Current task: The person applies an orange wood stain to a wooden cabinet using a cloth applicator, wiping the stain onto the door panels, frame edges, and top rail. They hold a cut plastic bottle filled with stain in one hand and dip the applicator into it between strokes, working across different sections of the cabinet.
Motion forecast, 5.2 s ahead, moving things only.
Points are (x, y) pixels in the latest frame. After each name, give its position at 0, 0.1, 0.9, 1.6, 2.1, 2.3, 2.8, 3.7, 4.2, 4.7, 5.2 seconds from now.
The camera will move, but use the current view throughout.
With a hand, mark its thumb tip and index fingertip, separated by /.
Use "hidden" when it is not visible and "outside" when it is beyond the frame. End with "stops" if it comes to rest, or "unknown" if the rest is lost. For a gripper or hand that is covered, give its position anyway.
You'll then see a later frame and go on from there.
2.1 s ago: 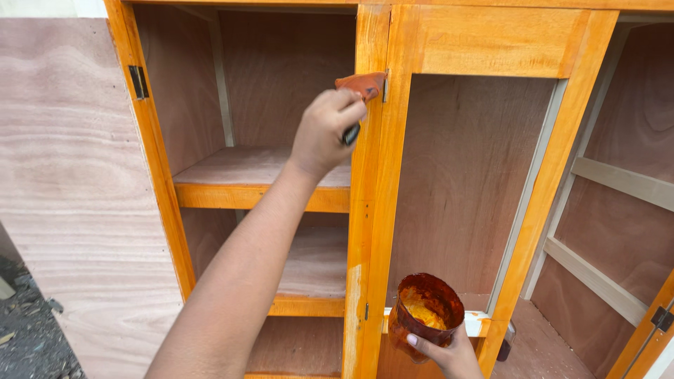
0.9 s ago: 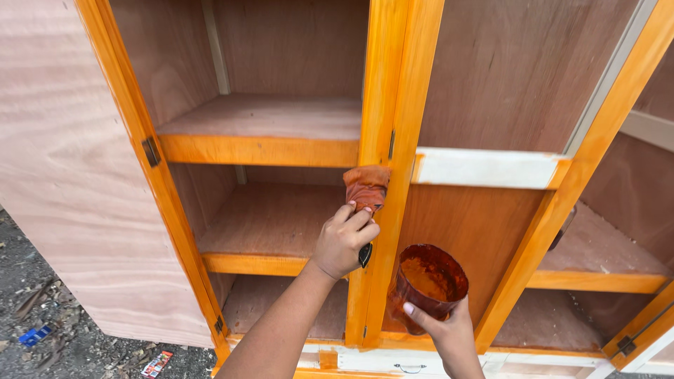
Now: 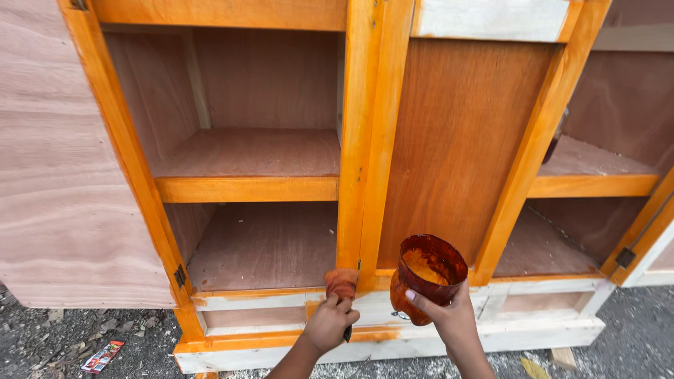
cloth-wrapped brush applicator: (342, 295) (346, 310) (341, 182) (344, 289) (348, 254) (351, 189) (353, 144) (373, 145) (367, 265) (391, 54) (390, 7)
cut plastic bottle of stain: (427, 278) (428, 286) (423, 263) (403, 286) (426, 280) (427, 259) (447, 231) (453, 246) (438, 279) (448, 236) (470, 214)
left hand: (344, 325)/(351, 319) (344, 340)/(351, 335) (344, 196)/(341, 195) (344, 300)/(344, 300) (347, 255)/(356, 253) (356, 189)/(357, 183) (352, 153)/(347, 155) (369, 150)/(360, 154) (365, 276)/(367, 273) (393, 52)/(396, 49) (394, 18)/(393, 15)
right hand: (411, 292)/(437, 265) (413, 300)/(440, 274) (406, 278)/(433, 250) (388, 301)/(413, 273) (411, 295)/(439, 267) (412, 274)/(438, 246) (430, 246)/(457, 217) (436, 260)/(463, 229) (424, 291)/(450, 263) (434, 250)/(457, 220) (455, 229)/(480, 196)

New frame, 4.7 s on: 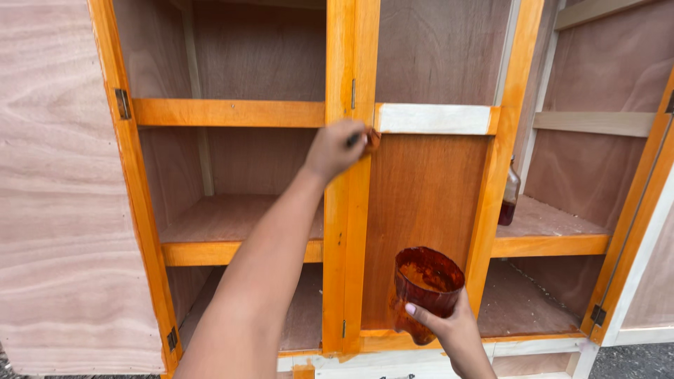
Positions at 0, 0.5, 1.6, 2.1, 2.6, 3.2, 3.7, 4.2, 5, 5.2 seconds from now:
cloth-wrapped brush applicator: (364, 139) (360, 108) (367, 147) (338, 55) (319, 199) (320, 141) (334, 274) (334, 13) (326, 143) (331, 182)
cut plastic bottle of stain: (425, 293) (442, 272) (444, 269) (462, 261) (421, 282) (414, 266) (420, 289) (441, 176) (432, 173) (413, 191)
left hand: (366, 138)/(368, 135) (363, 115)/(362, 114) (368, 150)/(361, 155) (344, 67)/(331, 60) (318, 204)/(307, 209) (320, 140)/(308, 149) (331, 285)/(332, 280) (341, 7)/(336, 12) (327, 154)/(311, 157) (331, 197)/(315, 200)
right hand: (412, 307)/(434, 277) (428, 286)/(450, 255) (431, 285)/(454, 251) (450, 277)/(471, 243) (408, 297)/(427, 267) (403, 279)/(423, 249) (410, 305)/(425, 268) (429, 186)/(446, 165) (417, 180)/(441, 166) (399, 195)/(429, 186)

